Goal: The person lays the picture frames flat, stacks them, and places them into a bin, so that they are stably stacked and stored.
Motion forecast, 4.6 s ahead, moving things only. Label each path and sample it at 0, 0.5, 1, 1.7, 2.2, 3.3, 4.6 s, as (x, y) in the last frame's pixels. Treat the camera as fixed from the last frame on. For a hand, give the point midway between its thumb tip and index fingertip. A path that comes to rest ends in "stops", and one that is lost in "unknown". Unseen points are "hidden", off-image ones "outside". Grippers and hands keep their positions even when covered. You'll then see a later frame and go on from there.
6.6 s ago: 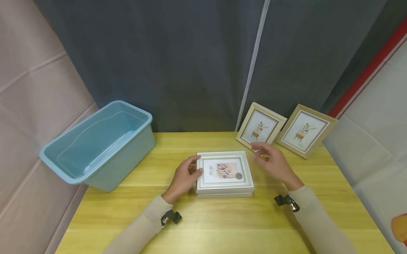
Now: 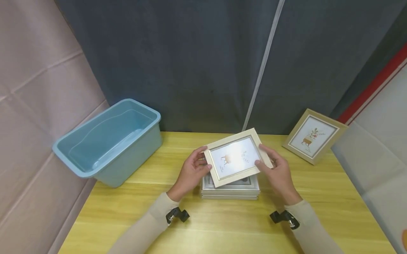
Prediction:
cream picture frame with deer print: (235, 157) (230, 161) (229, 166) stops
right hand: (259, 153) (257, 160) (255, 164) (255, 167) (255, 168) (270, 155) (300, 125)

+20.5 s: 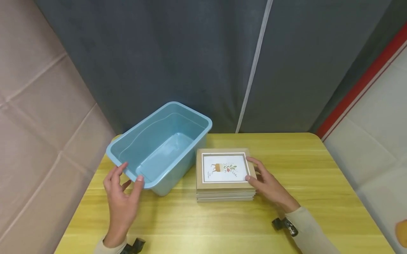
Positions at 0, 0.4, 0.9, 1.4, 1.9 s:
left hand: (132, 171) (128, 172) (156, 176) (193, 177) (195, 167)

